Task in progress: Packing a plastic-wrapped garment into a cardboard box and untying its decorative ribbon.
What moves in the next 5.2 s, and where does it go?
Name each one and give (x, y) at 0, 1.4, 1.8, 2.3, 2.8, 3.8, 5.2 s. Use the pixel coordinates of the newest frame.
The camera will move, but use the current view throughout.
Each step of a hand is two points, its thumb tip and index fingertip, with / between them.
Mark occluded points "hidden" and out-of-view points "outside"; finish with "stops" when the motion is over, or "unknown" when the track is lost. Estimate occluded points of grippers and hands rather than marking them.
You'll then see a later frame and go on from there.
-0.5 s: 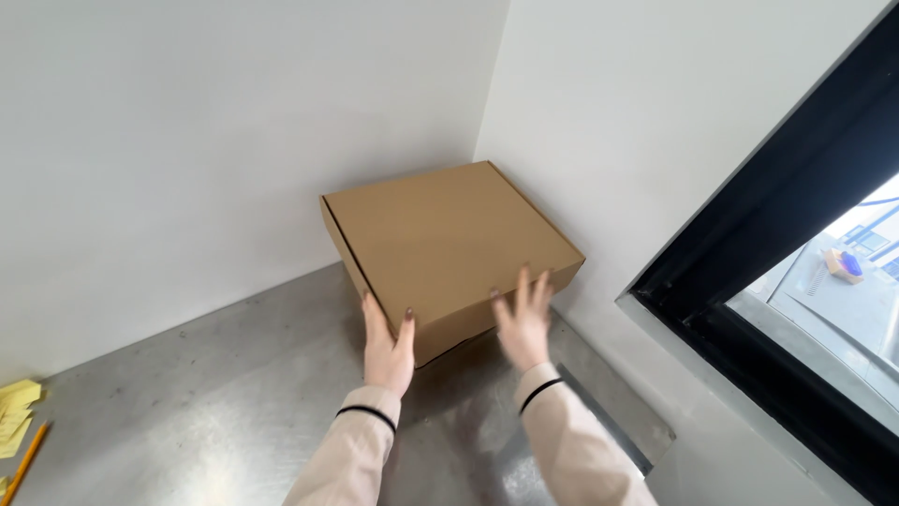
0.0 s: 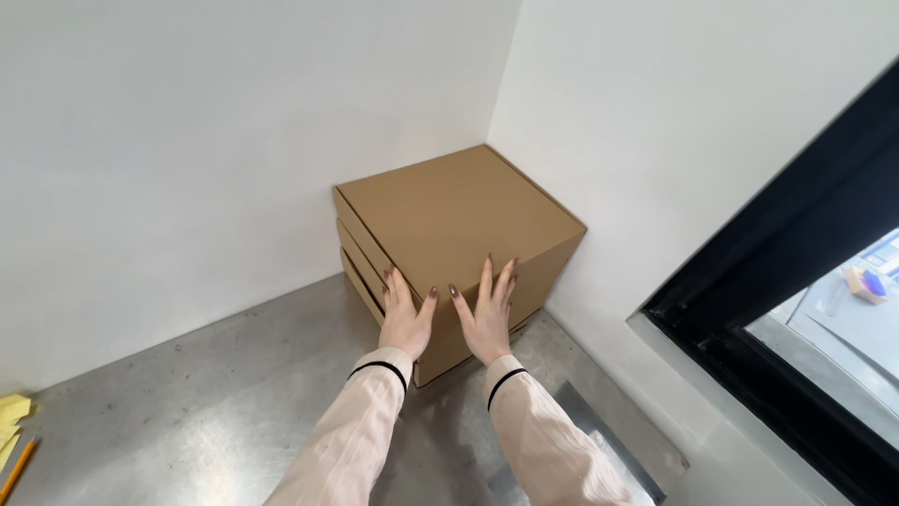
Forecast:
plain brown cardboard box: (459, 236) (472, 216) (472, 216) (472, 216) (472, 216) hidden hidden
left hand: (432, 288)/(392, 269) outside outside outside outside unknown
right hand: (452, 289)/(490, 256) outside outside outside unknown

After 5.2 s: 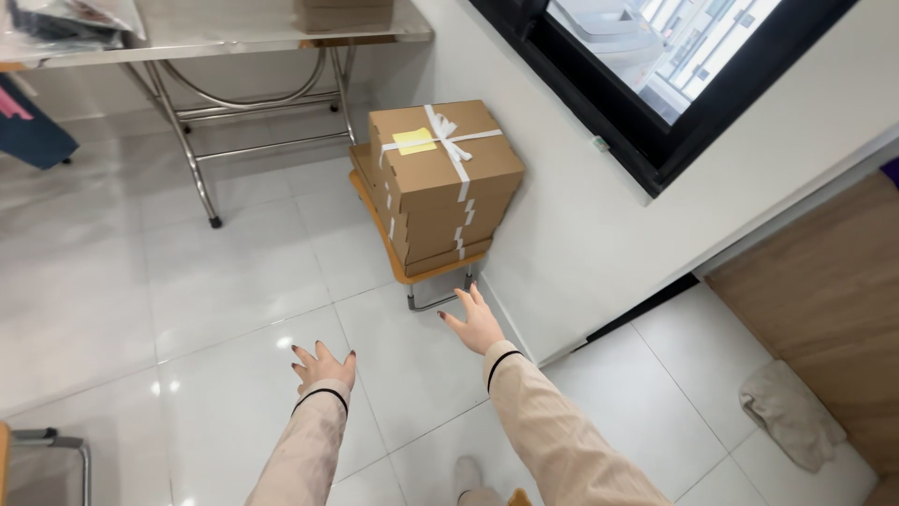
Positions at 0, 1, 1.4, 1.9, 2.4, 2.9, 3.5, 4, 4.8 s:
cardboard box with white ribbon and yellow note: (444, 146) (444, 146) (444, 146) (441, 149) (445, 147) (450, 161) (467, 203) (476, 230) (437, 304)
left hand: (350, 353)/(317, 346) (437, 254)/(406, 257) (418, 195)/(389, 203) (405, 172)/(400, 194) (406, 166)/(399, 188) (417, 180)/(407, 199) (427, 228)/(418, 244) (445, 271)/(424, 294) (389, 395)/(371, 412)
right hand: (442, 317)/(456, 292) (545, 207)/(558, 193) (525, 163)/(539, 153) (502, 149)/(517, 144) (503, 135)/(511, 137) (517, 149)/(517, 152) (548, 196)/(543, 204) (568, 226)/(568, 226) (547, 297)/(545, 287)

